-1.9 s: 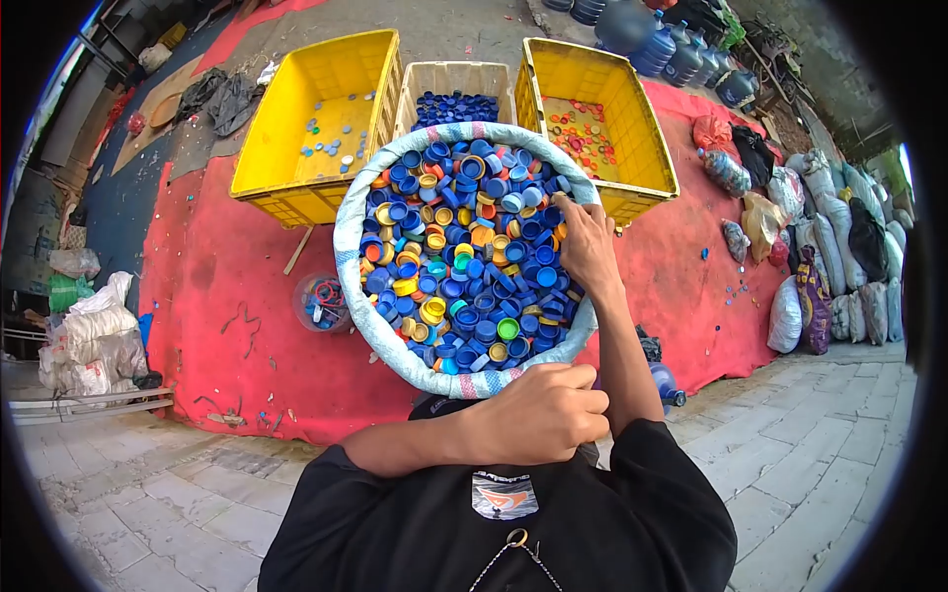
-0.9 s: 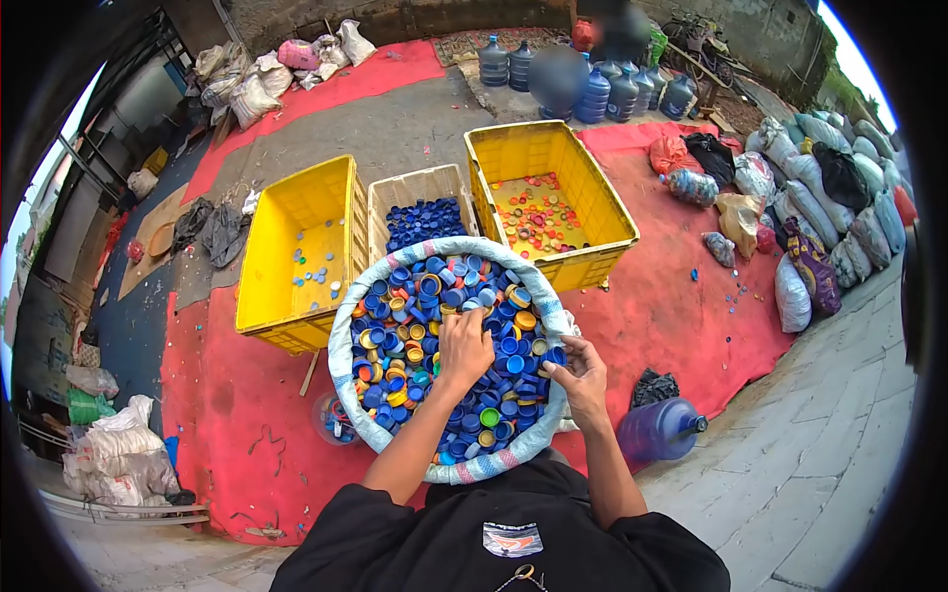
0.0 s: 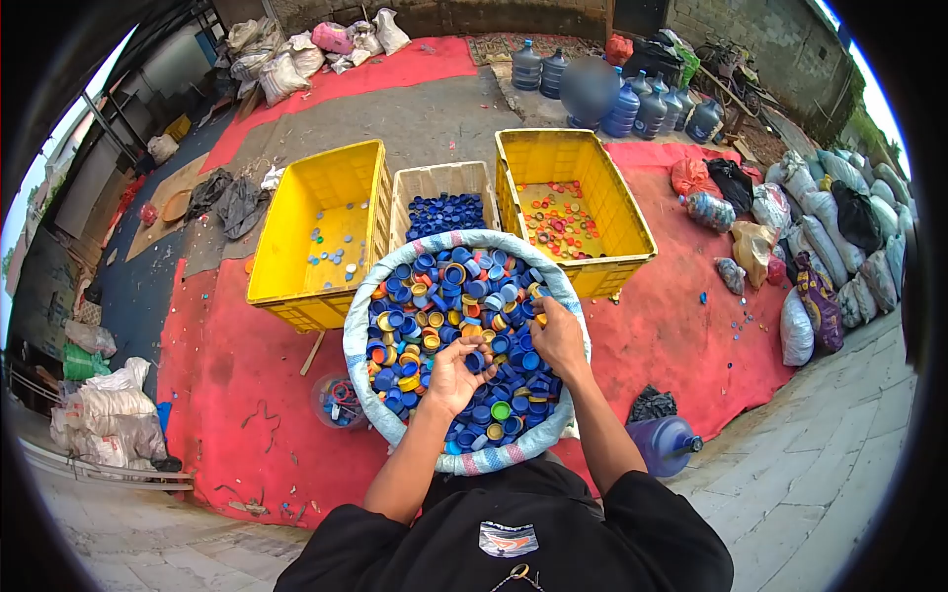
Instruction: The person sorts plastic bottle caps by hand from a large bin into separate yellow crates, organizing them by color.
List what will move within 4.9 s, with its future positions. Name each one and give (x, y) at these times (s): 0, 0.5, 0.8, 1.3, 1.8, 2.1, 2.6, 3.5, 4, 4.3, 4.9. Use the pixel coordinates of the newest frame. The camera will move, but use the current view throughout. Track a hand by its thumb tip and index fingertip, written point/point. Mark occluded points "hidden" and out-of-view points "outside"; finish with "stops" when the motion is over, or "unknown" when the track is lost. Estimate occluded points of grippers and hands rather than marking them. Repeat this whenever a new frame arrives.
dark blue bottle caps: hidden hidden (557, 310) (590, 377) (568, 376) (528, 331) hidden hidden hidden hidden hidden
dark blue bottle caps: (476, 361) hidden hidden hidden (516, 338) (472, 309) hidden hidden hidden hidden hidden
red bottle caps: hidden hidden hidden hidden hidden hidden hidden hidden hidden (477, 259) (560, 347)
left hand: (473, 347)/(477, 340) (492, 354)/(489, 354) (516, 355)/(506, 346) (530, 352)/(529, 325) (517, 334)/(517, 332) (471, 290)/(480, 289) (411, 236)/(412, 234) (447, 393)/(446, 392) (467, 382)/(465, 381) (469, 384)/(467, 382) (479, 267)/(482, 250)
right hand: (533, 322)/(538, 305) (527, 318)/(532, 300) (555, 317)/(561, 302) (604, 373)/(601, 359) (582, 357)/(557, 346) (545, 303)/(521, 305) (538, 226)/(536, 217) (472, 259)/(477, 242) (474, 276)/(481, 252) (480, 264)/(484, 250) (561, 317)/(560, 321)

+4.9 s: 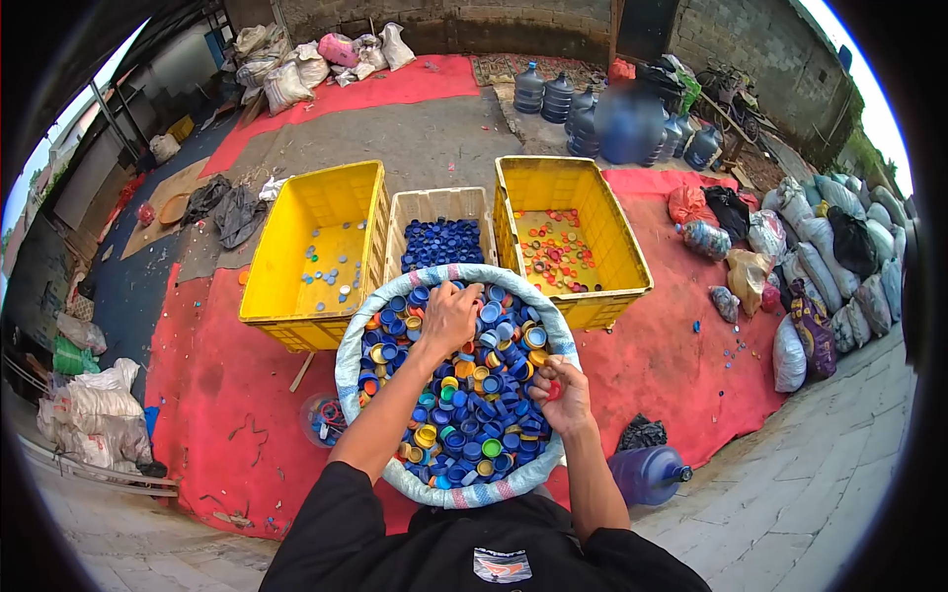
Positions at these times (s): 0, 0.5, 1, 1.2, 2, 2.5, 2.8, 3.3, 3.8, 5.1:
red bottle caps: (554, 389) hidden hidden hidden (519, 308) (564, 416) (559, 423) (542, 403) hidden (569, 406)
orange-red bottle caps: hidden hidden (425, 353) (411, 373) hidden hidden hidden hidden hidden (495, 399)
left hand: (475, 305)/(479, 288) (468, 307)/(477, 300) (420, 349)/(420, 345) (407, 373)/(409, 367) (471, 373)/(462, 371) (492, 370)/(490, 352) (496, 372)/(493, 354) (475, 364)/(487, 364) (472, 389)/(483, 388) (492, 379)/(517, 378)
right hand: (556, 360)/(555, 364) (535, 380)/(539, 374) (479, 310)/(480, 293) (475, 311)/(479, 292) (521, 310)/(520, 296) (571, 405)/(563, 389) (561, 415)/(555, 397) (510, 400)/(522, 382) (481, 399)/(485, 374) (597, 389)/(571, 381)

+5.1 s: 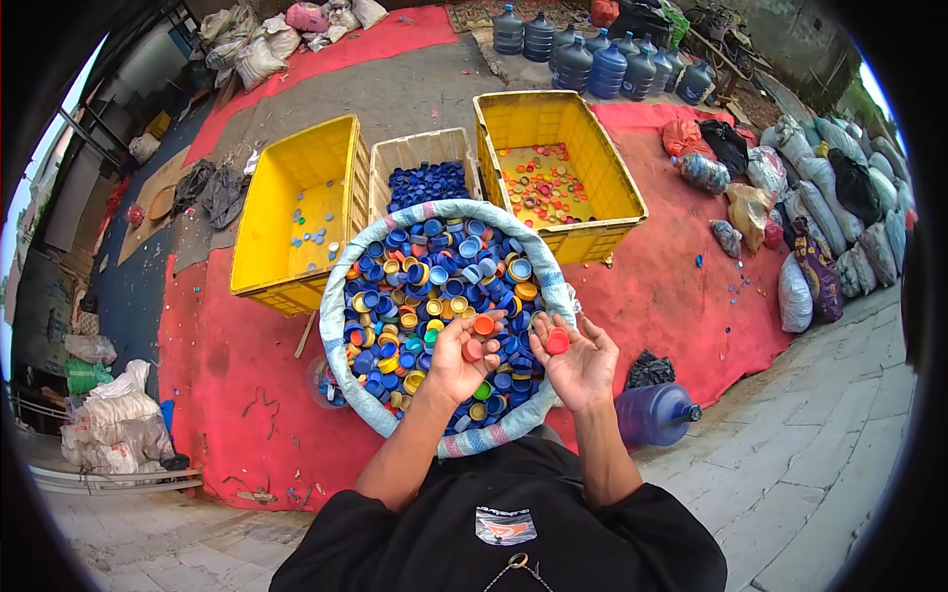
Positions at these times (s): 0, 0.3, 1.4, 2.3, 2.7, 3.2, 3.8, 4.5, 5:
red bottle caps: (557, 340) (577, 312) hidden hidden hidden hidden hidden hidden hidden
orange-red bottle caps: (477, 337) (523, 305) hidden hidden hidden hidden hidden hidden hidden
light blue bottle caps: hidden hidden hidden hidden (470, 275) (556, 307) (551, 342) (548, 326) (546, 314)
left hand: (471, 316)/(499, 313) (516, 285)/(538, 281) (472, 216)/(493, 233) (198, 528)/(275, 581) (259, 538)/(318, 564) (473, 285)/(456, 267) (474, 272)/(460, 261) (424, 294)/(420, 297) (474, 257)/(452, 244)
right hand: (586, 320)/(557, 313) (594, 314)/(577, 293) (598, 240)/(600, 219) (459, 288)/(462, 268) (479, 277)/(487, 256) (550, 326)/(543, 302) (548, 310)/(549, 323) (482, 273)/(477, 246) (559, 300)/(540, 280)

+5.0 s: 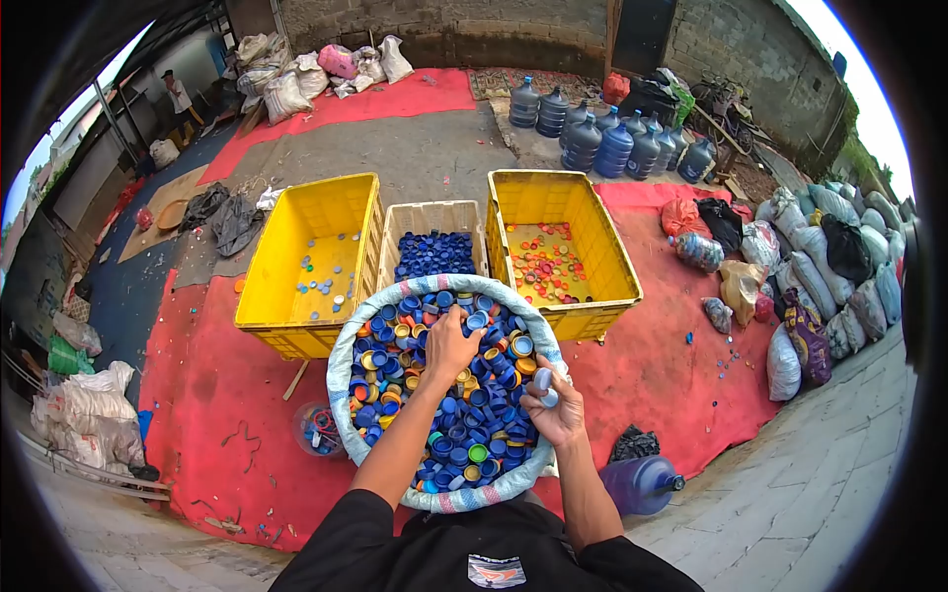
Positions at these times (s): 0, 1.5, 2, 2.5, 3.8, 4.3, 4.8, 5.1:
light blue bottle caps: (545, 388) (311, 414) hidden hidden hidden hidden hidden hidden
light blue bottle caps: hidden (285, 429) (263, 294) hidden hidden hidden hidden hidden
light blue bottle caps: hidden hidden hidden hidden (437, 377) (400, 459) hidden hidden
light blue bottle caps: hidden hidden hidden hidden hidden (519, 344) (533, 345) (556, 392)
left hand: (483, 331)/(463, 316) (268, 418)/(277, 409) (235, 310)/(276, 316) (324, 382)/(337, 393) (430, 381)/(427, 368) (386, 434)/(399, 434) (410, 425)/(405, 426) (441, 418)/(414, 404)
right hand: (558, 376)/(542, 357) (314, 397)/(302, 396) (313, 289)/(316, 294) (425, 451)/(424, 430) (536, 391)/(536, 373) (529, 358)/(519, 333) (529, 355)/(535, 327) (565, 381)/(553, 367)

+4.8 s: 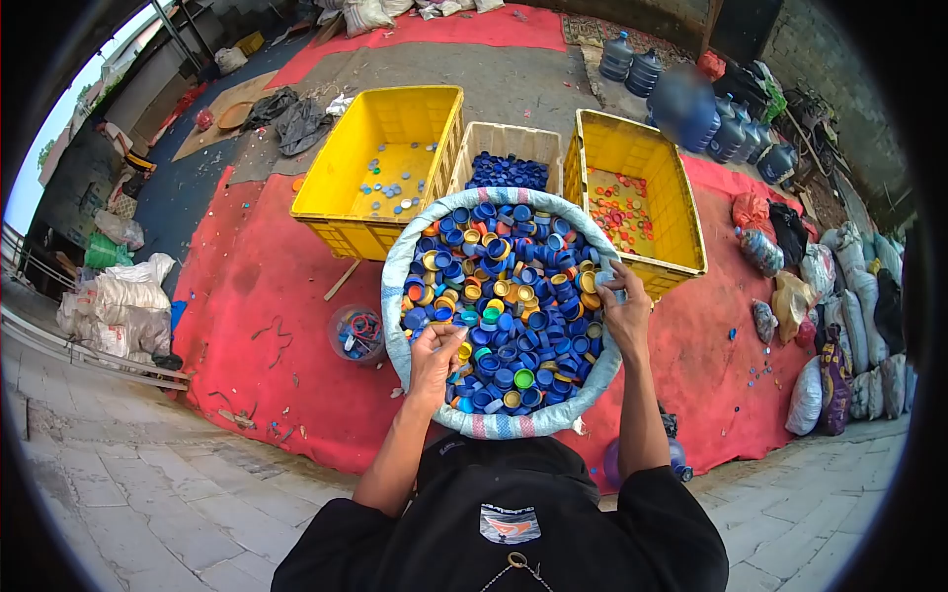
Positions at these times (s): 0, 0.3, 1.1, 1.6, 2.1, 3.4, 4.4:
light blue bottle caps: (606, 278) (621, 332) hidden hidden (567, 289) hidden hidden
left hand: (465, 332)/(458, 333) (495, 334)/(471, 313) (483, 321)/(487, 323) (454, 345)/(467, 338) (452, 325)/(461, 323) (349, 266)/(364, 295) (502, 249)/(484, 224)
right hand: (599, 288)/(612, 261) (633, 323)/(623, 305) (587, 323)/(591, 316) (592, 258)/(602, 246) (582, 280)/(560, 260) (446, 359)/(450, 332) (548, 377)/(553, 360)

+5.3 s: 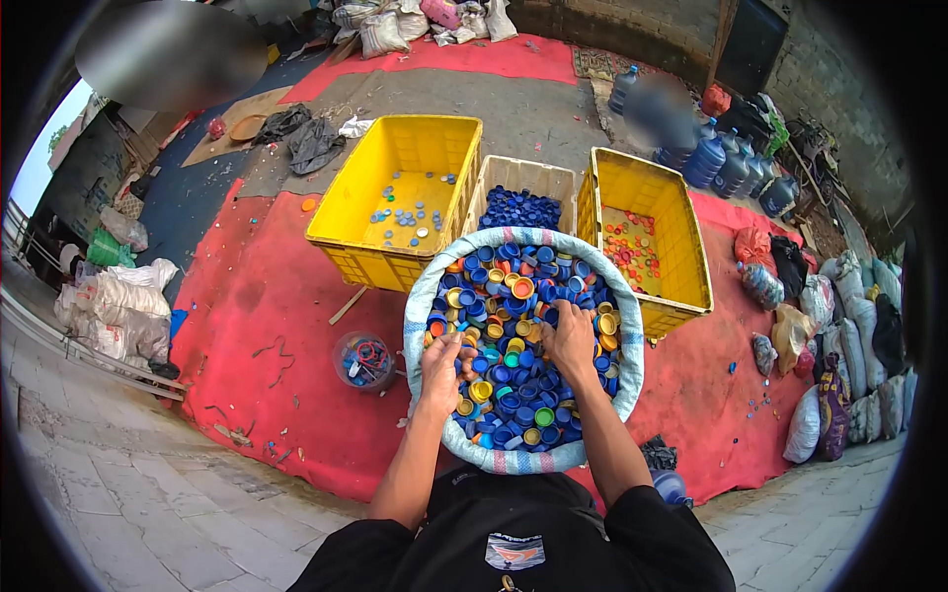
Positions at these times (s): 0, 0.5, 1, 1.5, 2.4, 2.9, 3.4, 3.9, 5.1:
dark blue bottle caps: hidden hidden hidden (472, 386) (486, 359) (518, 217) hidden hidden hidden
dark blue bottle caps: hidden (586, 369) hidden hidden (568, 324) (581, 233) hidden hidden hidden
left hand: (461, 336)/(464, 338) (516, 322)/(497, 295) (530, 320)/(509, 305) (472, 359)/(488, 356) (475, 341)/(494, 337) (482, 190)/(523, 207) (424, 289)/(435, 315) (459, 374)/(464, 373) (498, 340)/(500, 318)
right hand: (546, 326)/(558, 307) (597, 371)/(590, 354) (609, 372)/(602, 388) (555, 312)/(570, 284) (584, 314)/(559, 307) (597, 226)/(569, 218) (599, 367)/(604, 350) (559, 356)/(563, 334) (615, 366)/(605, 356)

